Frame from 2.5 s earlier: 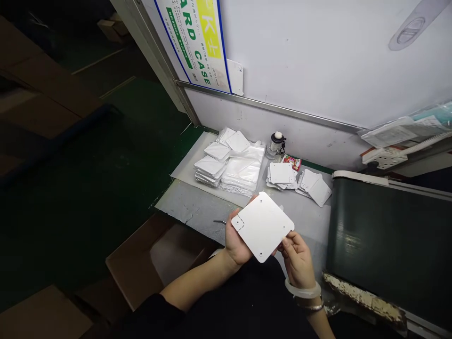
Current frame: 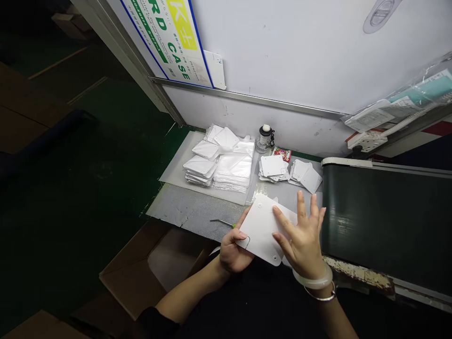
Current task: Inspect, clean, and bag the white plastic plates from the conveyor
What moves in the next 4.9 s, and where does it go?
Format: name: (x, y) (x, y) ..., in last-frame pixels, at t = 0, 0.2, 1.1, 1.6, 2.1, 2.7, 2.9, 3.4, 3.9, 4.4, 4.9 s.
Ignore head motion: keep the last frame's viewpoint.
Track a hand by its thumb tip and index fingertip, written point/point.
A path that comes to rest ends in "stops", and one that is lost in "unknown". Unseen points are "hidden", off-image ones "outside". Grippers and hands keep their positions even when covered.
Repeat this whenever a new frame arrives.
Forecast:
white square plastic plate: (266, 229) (265, 227) (226, 212) (240, 233) (243, 236) (242, 235) stops
white wiping cloth: hidden hidden (264, 210) (262, 219) (268, 205) (268, 204) (270, 207) (280, 204) (281, 204) (282, 204) (293, 206)
left hand: (246, 235)/(255, 202) (246, 235)/(255, 201) (186, 218)/(221, 198) (209, 232)/(244, 221) (220, 234)/(249, 226) (218, 231)/(253, 218) (217, 233)/(251, 222) (212, 225)/(255, 215) (210, 218)/(257, 213) (208, 222)/(256, 215) (207, 225)/(262, 220)
right hand: (270, 232)/(271, 210) (262, 239)/(262, 216) (263, 211)/(263, 210) (261, 235)/(251, 227) (254, 225)/(250, 209) (253, 227)/(249, 212) (254, 229)/(250, 213) (273, 223)/(267, 207) (278, 228)/(268, 210) (277, 231)/(269, 212) (295, 220)/(290, 205)

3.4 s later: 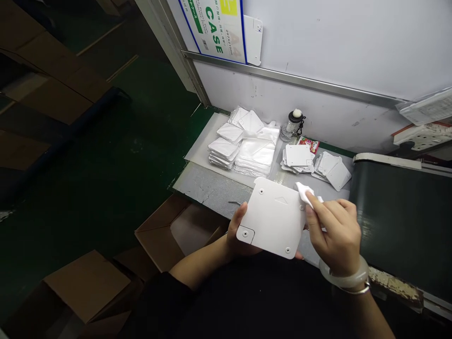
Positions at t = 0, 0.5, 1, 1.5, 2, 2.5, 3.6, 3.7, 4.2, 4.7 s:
white square plastic plate: (273, 218) (272, 219) (273, 219) (276, 216) (276, 212) (278, 211) (280, 213) (278, 209) (256, 200) (261, 199)
white wiping cloth: (307, 194) (308, 193) (309, 194) (320, 198) (308, 189) (281, 187) stops
white-handled trimming knife: (316, 220) (316, 220) (316, 220) (316, 220) (316, 220) (316, 220) (316, 220) (316, 220) (305, 227) (302, 224)
left hand: (248, 201)/(290, 199) (247, 195)/(293, 197) (244, 198)/(289, 199) (245, 200)/(299, 205) (251, 200)/(291, 202) (252, 194)/(293, 197) (259, 194)/(297, 199) (256, 193)/(287, 195) (249, 190)/(249, 185) (258, 206)/(259, 207)
right hand: (307, 210)/(305, 193) (313, 215)/(310, 195) (312, 218)/(311, 197) (332, 211)/(330, 194) (311, 208)/(307, 191) (315, 202)/(318, 193) (319, 207)/(315, 208) (311, 207)/(309, 200) (296, 224)/(294, 223) (303, 201)/(299, 194)

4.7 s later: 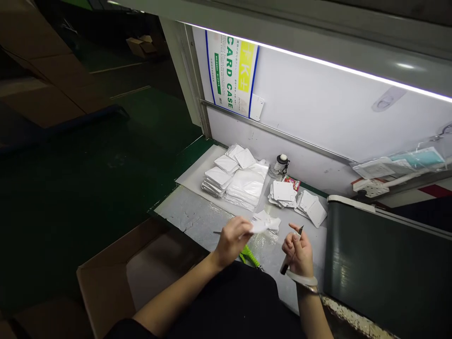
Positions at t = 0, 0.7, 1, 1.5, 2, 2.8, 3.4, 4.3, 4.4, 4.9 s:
white square plastic plate: (256, 227) (259, 247) (261, 268) (265, 279) (266, 277) (262, 283) (266, 277) (264, 244) (264, 242) (266, 256)
white-handled trimming knife: (291, 252) (280, 260) (298, 249) (304, 258) (312, 256) (313, 261) (316, 268) (322, 278) (325, 280) (308, 253)
left hand: (253, 233)/(253, 234) (259, 270)/(261, 252) (254, 293)/(258, 269) (254, 304)/(258, 283) (255, 305)/(260, 289) (258, 293)/(256, 279) (264, 291)/(260, 273) (273, 283)/(262, 242) (276, 281)/(261, 239) (260, 293)/(265, 252)
right hand: (291, 232)/(287, 225) (261, 260)/(262, 246) (298, 254)/(285, 243) (281, 289)/(278, 258) (279, 286)/(279, 261) (281, 274)/(285, 265) (278, 275)/(284, 270) (276, 279)/(282, 281) (279, 276)/(281, 279) (298, 257)/(296, 246)

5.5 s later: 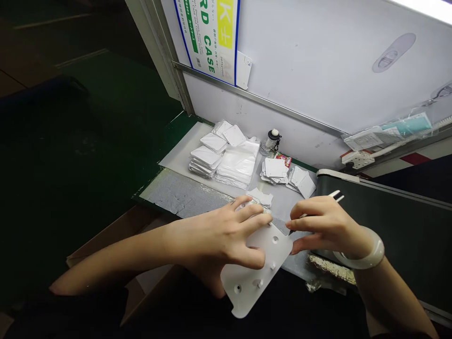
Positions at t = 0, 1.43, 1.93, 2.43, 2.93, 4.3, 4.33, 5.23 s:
white square plastic plate: (256, 262) (252, 262) (252, 258) (251, 249) (253, 242) (254, 221) (254, 221) (255, 215)
white-handled trimming knife: (318, 211) (317, 215) (319, 217) (320, 218) (320, 220) (314, 234) stops
left hand: (232, 273)/(255, 263) (223, 278)/(247, 262) (224, 273)/(248, 257) (228, 267)/(249, 246) (235, 270)/(250, 239) (252, 248)/(252, 218) (252, 247)/(252, 217) (258, 244)/(253, 213)
right hand: (292, 252)/(289, 231) (287, 251)/(287, 234) (285, 243)/(287, 230) (281, 231)/(286, 222) (279, 224)/(283, 219) (272, 235)/(274, 228) (272, 236)/(274, 228) (265, 247)/(275, 227)

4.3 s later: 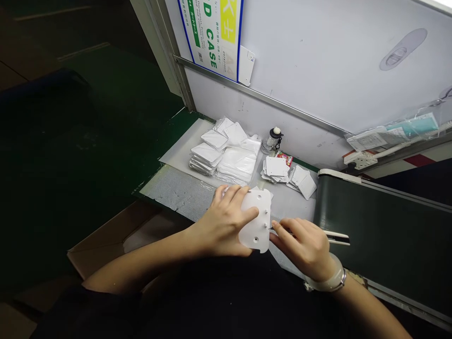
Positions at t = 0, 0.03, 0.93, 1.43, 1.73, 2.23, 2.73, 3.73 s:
white square plastic plate: (254, 219) (254, 219) (255, 214) (255, 212) (254, 210) (254, 209) (254, 206) (248, 197)
left hand: (252, 247)/(252, 216) (252, 246)/(252, 216) (258, 243)/(253, 212) (254, 238)/(252, 209) (254, 236)/(251, 210) (253, 234)/(252, 208) (255, 228)/(252, 204) (251, 219)/(246, 197)
right hand: (272, 234)/(274, 227) (272, 235)/(274, 228) (265, 246)/(275, 226) (266, 242)/(275, 229) (268, 238)/(274, 228) (267, 237)/(274, 228) (269, 231)/(274, 224) (277, 218)/(277, 217)

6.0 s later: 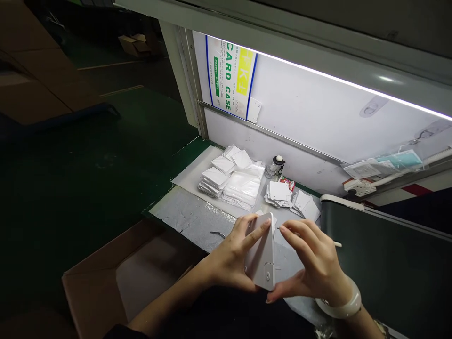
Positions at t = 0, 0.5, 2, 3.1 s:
white-handled trimming knife: (311, 236) (314, 239) (314, 268) (316, 266)
right hand: (267, 299)/(280, 231) (268, 293)/(279, 230) (273, 291)/(279, 278) (272, 291)/(281, 270)

